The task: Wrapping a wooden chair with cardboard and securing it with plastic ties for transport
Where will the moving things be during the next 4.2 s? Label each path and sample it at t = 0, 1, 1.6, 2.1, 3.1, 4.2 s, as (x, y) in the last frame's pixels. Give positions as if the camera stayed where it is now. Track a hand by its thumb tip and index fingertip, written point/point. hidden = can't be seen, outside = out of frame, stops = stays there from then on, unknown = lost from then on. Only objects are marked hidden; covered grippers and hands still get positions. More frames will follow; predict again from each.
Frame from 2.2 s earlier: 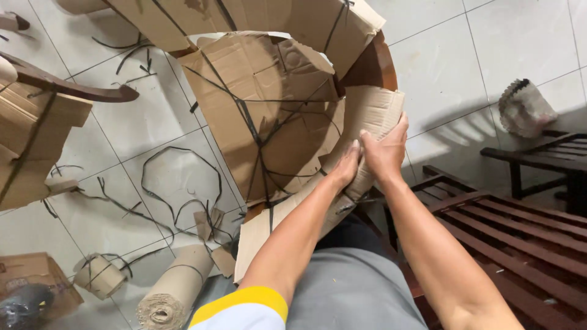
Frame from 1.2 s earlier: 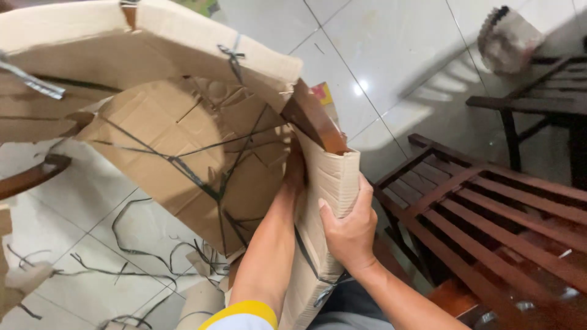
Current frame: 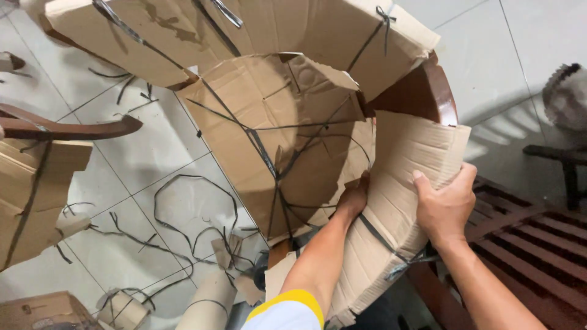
long creased cardboard sheet: (385, 225) (396, 227) (377, 210) (381, 222) (377, 227) (372, 219)
left hand: (368, 170)/(362, 190) (358, 272)/(357, 232) (362, 271)/(358, 237) (372, 291)/(367, 253) (375, 298)/(368, 259) outside/(432, 324)
right hand: (419, 175)/(455, 165) (423, 284)/(455, 260) outside outside outside outside

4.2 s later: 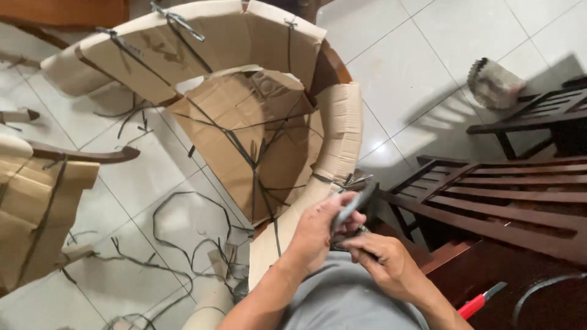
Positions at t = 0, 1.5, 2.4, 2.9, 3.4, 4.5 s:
black plastic tie: (353, 209) hidden (357, 67) (335, 88) (344, 94) (357, 75)
left hand: (332, 199)/(350, 198) (315, 134)/(312, 138) (344, 113)/(341, 110) (380, 81)/(375, 74) (362, 111)/(329, 97) (361, 88)/(360, 87)
right hand: (352, 252)/(340, 248) (337, 115)/(332, 119) (366, 89)/(363, 101) (355, 100)/(353, 98) (371, 71)/(382, 89) (366, 69)/(372, 84)

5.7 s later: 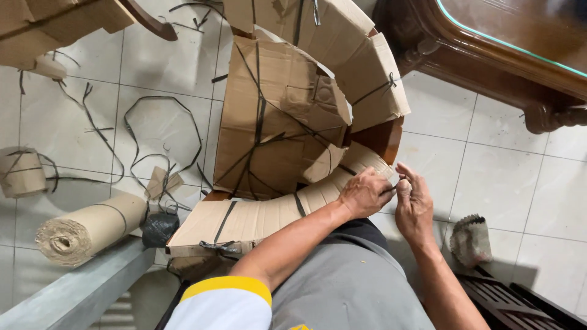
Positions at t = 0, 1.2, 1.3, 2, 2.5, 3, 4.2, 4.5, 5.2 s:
black plastic tie: (390, 189) (389, 185) (388, 186) (373, 187) (370, 189) (371, 189) (370, 197) (379, 199) (344, 200)
left hand: (395, 193)/(387, 194) (388, 172)/(383, 175) (386, 171)/(382, 173) (374, 190)/(370, 179) (371, 196)/(365, 196) (376, 193)/(369, 199) (309, 205)/(307, 203) (266, 218)/(260, 201) (260, 247)/(254, 227)
right hand: (404, 179)/(398, 167) (382, 190)/(391, 173) (379, 189)/(387, 176) (378, 192)/(372, 192) (379, 189)/(372, 190) (377, 188)/(371, 192) (357, 213)/(362, 215) (360, 209)/(361, 210) (329, 214)/(333, 215)

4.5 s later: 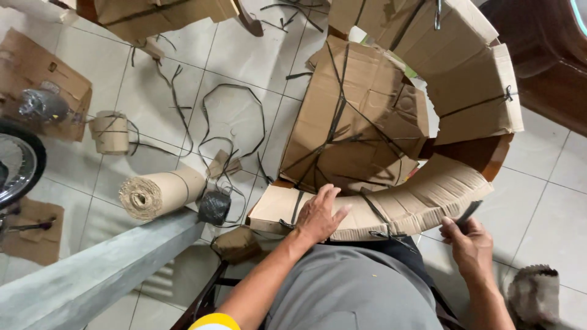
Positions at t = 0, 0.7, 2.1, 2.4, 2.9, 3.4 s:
black plastic tie: (466, 215) (423, 209) (267, 188) (273, 165) (347, 140) (304, 62)
left hand: (351, 208)/(341, 192) (328, 238)/(326, 217) (199, 111)/(206, 107) (164, 84)/(166, 82) outside/(124, 4) outside
right hand: (446, 220)/(447, 221) (411, 219)/(413, 221) (268, 204)/(272, 207) (315, 196)/(314, 202) (389, 231)/(383, 227) (321, 117)/(357, 126)

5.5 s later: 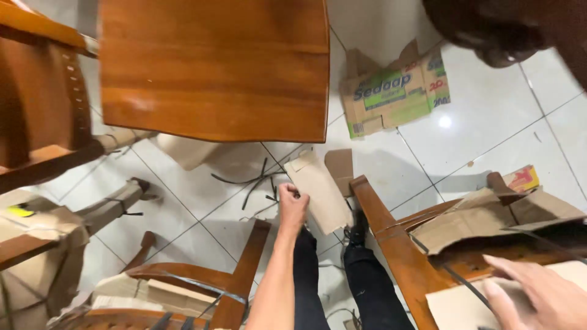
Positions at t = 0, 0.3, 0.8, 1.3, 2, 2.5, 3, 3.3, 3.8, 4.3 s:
small folded cardboard piece: (318, 192) (353, 260) outside outside outside outside outside outside outside outside
left hand: (303, 197)/(295, 187) (313, 278)/(293, 240) outside outside outside outside outside outside outside outside
right hand: (475, 284)/(481, 256) (492, 311)/(491, 271) outside outside outside outside outside outside outside/(579, 291) outside/(581, 267)

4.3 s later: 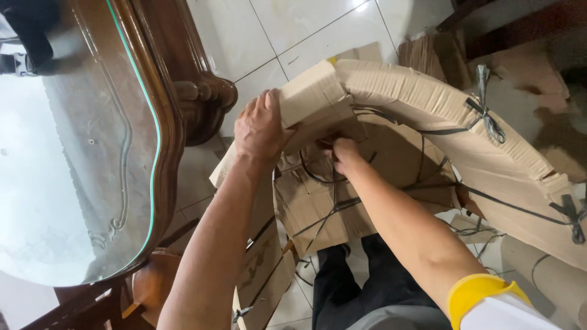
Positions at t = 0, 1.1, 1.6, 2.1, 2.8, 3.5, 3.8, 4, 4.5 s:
small folded cardboard piece: (312, 105) (305, 124) (302, 116) (318, 100) (316, 104) (311, 106) (316, 105) (301, 110) (296, 113)
left hand: (287, 131)/(273, 96) (296, 133)/(273, 103) (293, 129)/(275, 100) (293, 135)/(278, 110) (292, 134)/(275, 104) (294, 126)/(285, 102) (290, 127)/(284, 104) (296, 128)/(284, 109) (288, 138)/(269, 110)
right hand: (330, 141)/(329, 142) (324, 108)/(312, 88) (314, 90)/(311, 86) (339, 124)/(332, 134) (299, 127)/(294, 135) (298, 136)/(304, 137) (290, 156)/(291, 148) (315, 114)/(301, 88) (317, 91)/(314, 95)

